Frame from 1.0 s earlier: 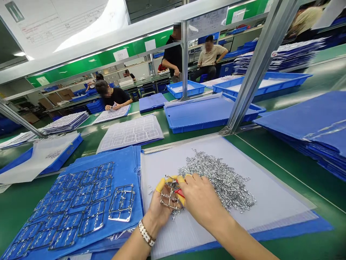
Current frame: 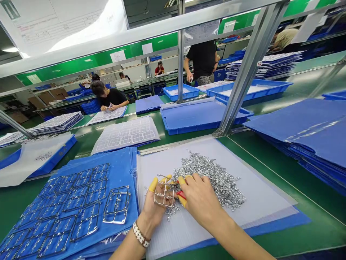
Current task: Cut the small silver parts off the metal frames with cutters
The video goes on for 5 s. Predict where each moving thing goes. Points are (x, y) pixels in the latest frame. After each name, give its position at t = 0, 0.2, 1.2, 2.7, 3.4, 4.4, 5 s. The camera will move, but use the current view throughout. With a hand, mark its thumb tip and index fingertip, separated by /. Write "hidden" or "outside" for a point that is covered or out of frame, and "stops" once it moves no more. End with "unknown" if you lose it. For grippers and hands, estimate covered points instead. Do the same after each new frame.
red-handled cutters: (180, 193) (178, 193) (175, 201) (168, 196) (169, 196) (172, 188) (178, 191)
left hand: (158, 177)/(171, 176) (159, 177)/(171, 176) (156, 175)/(169, 174) (152, 176)/(163, 170) (154, 178)/(161, 171) (155, 178)/(164, 173) (153, 176)/(164, 173)
right hand: (179, 190)/(180, 181) (180, 190)/(180, 182) (182, 199)/(179, 196) (167, 198)/(167, 187) (168, 199)/(168, 183) (173, 188)/(174, 183) (178, 191)/(179, 185)

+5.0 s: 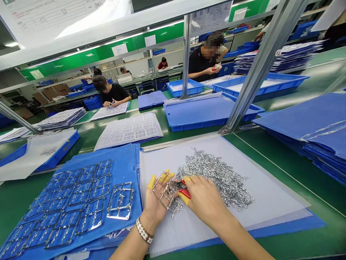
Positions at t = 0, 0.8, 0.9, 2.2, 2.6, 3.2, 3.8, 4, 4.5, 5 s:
red-handled cutters: (183, 189) (180, 195) (178, 198) (187, 199) (189, 198) (193, 197) (184, 198) (189, 197) (197, 198) (184, 196)
metal frame with silver parts: (165, 191) (163, 188) (163, 188) (166, 189) (137, 193) (122, 195) stops
metal frame with silver parts: (90, 215) (90, 215) (90, 215) (90, 215) (90, 215) (91, 218) (121, 206) (168, 188) (177, 194) (162, 190)
left hand: (157, 174)/(168, 171) (154, 173)/(165, 170) (153, 173)/(164, 170) (158, 177)/(167, 170) (147, 205)/(145, 177) (91, 230)/(98, 216) (108, 200)/(111, 198) (154, 181)/(157, 182) (169, 186)/(176, 177) (146, 176)/(160, 168)
right hand: (182, 189)/(184, 183) (183, 196)/(183, 189) (180, 200)/(180, 192) (187, 199)/(186, 190) unknown

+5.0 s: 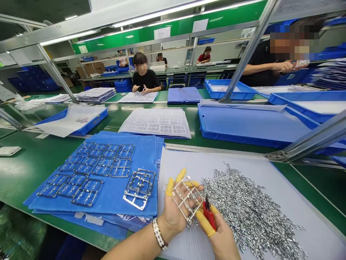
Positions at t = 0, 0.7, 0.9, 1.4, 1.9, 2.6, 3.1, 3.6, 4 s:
red-handled cutters: (208, 213) (192, 204) (192, 204) (192, 204) (203, 203) (205, 203) (208, 209) (203, 208) (202, 208)
left hand: (171, 176)/(187, 173) (176, 177)/(187, 172) (177, 178)/(188, 174) (177, 180)/(188, 175) (178, 179)/(194, 179) (179, 179)/(194, 180) (176, 177)/(194, 179) (177, 178)/(193, 179) (178, 179)/(193, 180)
right hand: (198, 210)/(201, 205) (191, 205)/(192, 192) (192, 206)/(192, 192) (195, 207)/(195, 194) (203, 205)/(204, 199) (208, 206)/(209, 200) (210, 211)/(210, 204) (206, 210)/(207, 203) (206, 211)/(207, 205)

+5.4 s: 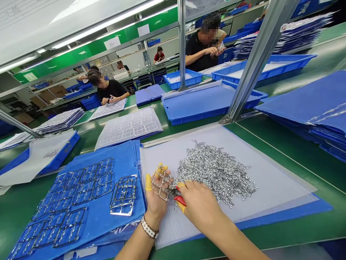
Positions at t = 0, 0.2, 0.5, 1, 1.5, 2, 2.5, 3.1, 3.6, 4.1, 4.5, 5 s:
red-handled cutters: (178, 196) (187, 182) (186, 175) (166, 216) (175, 188) (174, 188) (180, 181) (186, 186) (182, 187) (177, 195) stops
metal frame with silver parts: (162, 183) (166, 185) (179, 192) (168, 183) (167, 185) (166, 185) (168, 186) (167, 187) (166, 184) (163, 183) stops
left hand: (149, 173)/(162, 166) (166, 185)/(166, 168) (191, 207)/(176, 173) (153, 168)/(167, 162) (156, 170)/(167, 164) (156, 171)/(167, 165) (157, 171)/(171, 167) (154, 170)/(170, 167) (153, 172)/(168, 168) (150, 170)/(164, 166) stops
right hand: (183, 197)/(181, 191) (178, 183)/(179, 181) (176, 175)/(179, 174) (174, 211)/(163, 207) (173, 190)/(175, 183) (178, 188)/(176, 182) (180, 181)/(181, 177) (186, 185)/(186, 180) (184, 189)/(185, 184) (179, 196)/(179, 189) (178, 196)/(179, 191) (182, 194)/(180, 191)

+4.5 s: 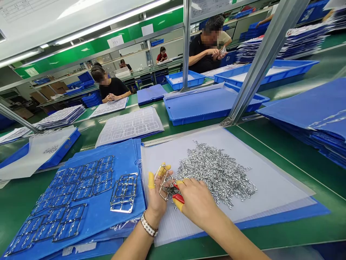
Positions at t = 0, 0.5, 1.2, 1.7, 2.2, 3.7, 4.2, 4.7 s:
red-handled cutters: (177, 194) (176, 194) hidden hidden (193, 187) (174, 186) (180, 191) (170, 189)
metal frame with silver parts: (164, 182) (164, 182) (131, 185) (124, 189) stops
metal frame with silver parts: (103, 183) (103, 183) (103, 183) (101, 186) (106, 169) (162, 185) stops
left hand: (152, 170)/(165, 165) (151, 170)/(164, 165) (140, 192)/(136, 170) (104, 193)/(111, 173) (96, 177)/(109, 166) (152, 175)/(154, 162) (155, 170)/(163, 165) (159, 173)/(165, 166)

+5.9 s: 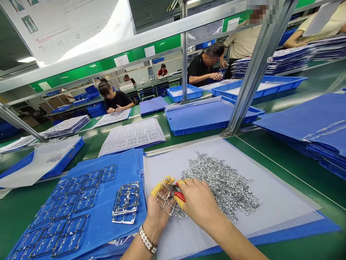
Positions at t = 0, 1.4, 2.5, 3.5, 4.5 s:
red-handled cutters: (178, 192) (184, 198) (179, 207) (191, 185) (174, 199)
metal frame with silver parts: (166, 197) (166, 195) (163, 192) (176, 191) (167, 195)
left hand: (163, 183)/(169, 178) (158, 181)/(168, 176) (155, 181)/(163, 174) (173, 197)/(164, 176) (159, 181)/(169, 175)
right hand: (180, 193)/(180, 188) (186, 198)/(186, 191) (179, 206)/(177, 193) (181, 186)/(181, 182) (173, 201)/(175, 193)

